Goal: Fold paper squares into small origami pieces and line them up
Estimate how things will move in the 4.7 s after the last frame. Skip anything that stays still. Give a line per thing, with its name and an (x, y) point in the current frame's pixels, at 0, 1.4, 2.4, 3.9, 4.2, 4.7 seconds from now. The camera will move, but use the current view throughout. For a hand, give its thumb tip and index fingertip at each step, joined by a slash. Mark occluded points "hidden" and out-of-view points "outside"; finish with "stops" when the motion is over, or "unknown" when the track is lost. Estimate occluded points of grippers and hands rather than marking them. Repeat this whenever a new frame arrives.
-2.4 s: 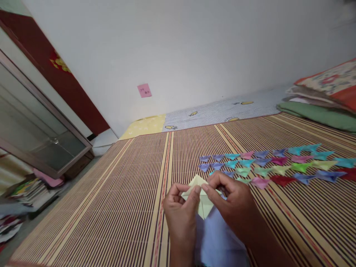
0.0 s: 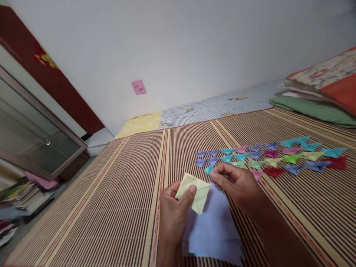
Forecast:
pale yellow origami paper: (194, 192) (189, 178) (198, 184) (199, 183) (196, 184) (195, 181)
left hand: (197, 185)/(198, 188) (194, 181)/(188, 174) (200, 186)/(199, 187) (190, 183)/(185, 173) (191, 182)/(189, 178) (195, 188)/(193, 188)
right hand: (207, 175)/(210, 181) (202, 183)/(206, 190) (204, 185)/(204, 184) (205, 179)/(205, 187) (205, 181)/(200, 187) (200, 184)/(199, 186)

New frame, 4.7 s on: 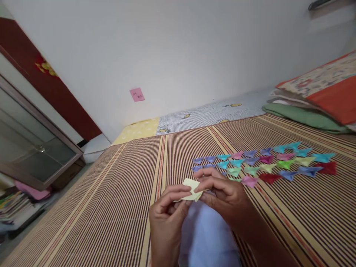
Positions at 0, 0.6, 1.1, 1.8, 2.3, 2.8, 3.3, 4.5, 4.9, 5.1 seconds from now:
pale yellow origami paper: (191, 190) (191, 187) (189, 194) (191, 194) (195, 199) (196, 198) (197, 199) (197, 202) (193, 193) (194, 195)
left hand: (191, 198)/(190, 197) (190, 192)/(192, 196) (190, 192)/(196, 204) (193, 193)/(199, 202) (197, 196)/(205, 204) (196, 195)/(202, 211) (194, 196)/(199, 217) (200, 201)/(205, 207) (186, 197)/(194, 200) (188, 201)/(193, 204)
right hand: (197, 193)/(195, 195) (195, 189)/(199, 199) (195, 190)/(197, 197) (200, 191)/(204, 197) (199, 192)/(202, 196) (201, 193)/(205, 198) (199, 198)/(201, 198) (198, 194)/(202, 204) (197, 190)/(202, 201) (197, 192)/(200, 202)

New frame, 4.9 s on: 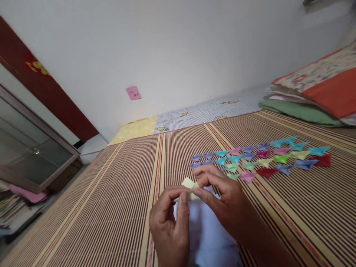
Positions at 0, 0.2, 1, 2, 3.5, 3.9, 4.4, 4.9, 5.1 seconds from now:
pale yellow origami paper: (191, 189) (191, 192) (187, 209) (192, 207) (194, 204) (193, 203) (188, 193) (186, 196) (195, 203)
left hand: (183, 194)/(191, 196) (185, 197)/(191, 201) (183, 196)/(180, 188) (196, 205)/(192, 199) (198, 197)/(193, 197) (194, 195)/(190, 198) (181, 189)/(179, 190) (182, 191)/(180, 193) (192, 194)/(191, 198)
right hand: (195, 187)/(200, 197) (194, 188)/(198, 198) (192, 201)/(199, 212) (192, 196)/(199, 207) (194, 193)/(199, 201) (193, 192)/(197, 198) (187, 195)/(194, 202) (196, 190)/(200, 204) (193, 195)/(195, 199)

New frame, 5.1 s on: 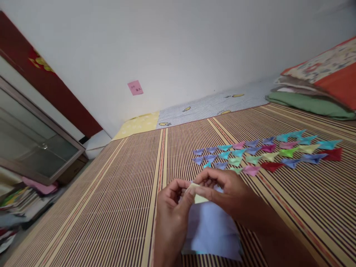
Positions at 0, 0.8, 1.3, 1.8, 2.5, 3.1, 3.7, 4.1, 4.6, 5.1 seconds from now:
pale yellow origami paper: (197, 194) (189, 187) (195, 182) (201, 182) (186, 179) (193, 183) (198, 182) (199, 185) (195, 182) (177, 179)
left hand: (195, 185)/(193, 189) (196, 184)/(178, 173) (201, 184)/(196, 183) (185, 179)/(195, 185) (190, 181)/(186, 184) (203, 186)/(198, 191) (196, 183)/(202, 193) (195, 185)/(198, 191) (199, 185)/(198, 183) (178, 182)/(182, 183)
right hand: (195, 186)/(197, 190) (197, 175)/(198, 185) (203, 171)/(203, 178) (204, 170)/(206, 179) (192, 182)/(195, 191) (195, 177)/(197, 187) (198, 174)/(204, 187) (199, 170)/(203, 187) (198, 167)/(198, 181) (190, 183)/(189, 178)

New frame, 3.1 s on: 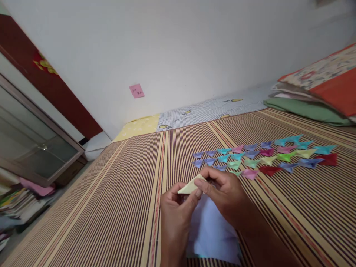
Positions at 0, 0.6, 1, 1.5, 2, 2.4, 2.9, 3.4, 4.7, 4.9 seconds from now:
pale yellow origami paper: (193, 185) (198, 184) (199, 188) (195, 184) (177, 181) (188, 183) (189, 183) (192, 189) (187, 190) (188, 189)
left hand: (202, 189)/(198, 194) (196, 185)/(202, 196) (195, 188)/(197, 193) (199, 187)/(198, 186) (179, 185)/(182, 185) (184, 187)/(180, 174) (183, 187)/(186, 178) (190, 181)/(188, 178) (185, 183)/(189, 191) (185, 183)/(188, 191)
right hand: (195, 180)/(197, 190) (198, 177)/(204, 189) (199, 173)/(203, 189) (198, 170)/(198, 183) (190, 186)/(190, 180) (197, 181)/(190, 176) (200, 183)/(191, 180) (193, 178)/(191, 182) (193, 178)/(194, 187) (194, 180)/(196, 189)

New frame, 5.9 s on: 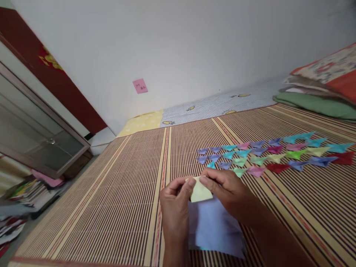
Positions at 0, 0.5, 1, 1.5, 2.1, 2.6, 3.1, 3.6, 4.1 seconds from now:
pale yellow origami paper: (199, 190) (195, 197) (195, 196) (195, 196) (197, 197) (198, 195) (192, 193) (194, 198) (190, 183)
left hand: (193, 178)/(194, 184) (192, 181)/(191, 191) (190, 179)/(192, 194) (190, 185)/(199, 191) (191, 185)/(200, 192) (193, 184)/(197, 190) (187, 183)/(190, 183) (191, 186)/(194, 185) (190, 181)/(187, 187)
right hand: (198, 177)/(207, 193) (200, 195)/(192, 195) (191, 188)/(198, 198) (192, 188)/(199, 197) (194, 189)/(201, 199) (192, 187)/(198, 187) (195, 183)/(198, 193) (189, 190)/(193, 196) (192, 178)/(193, 182)

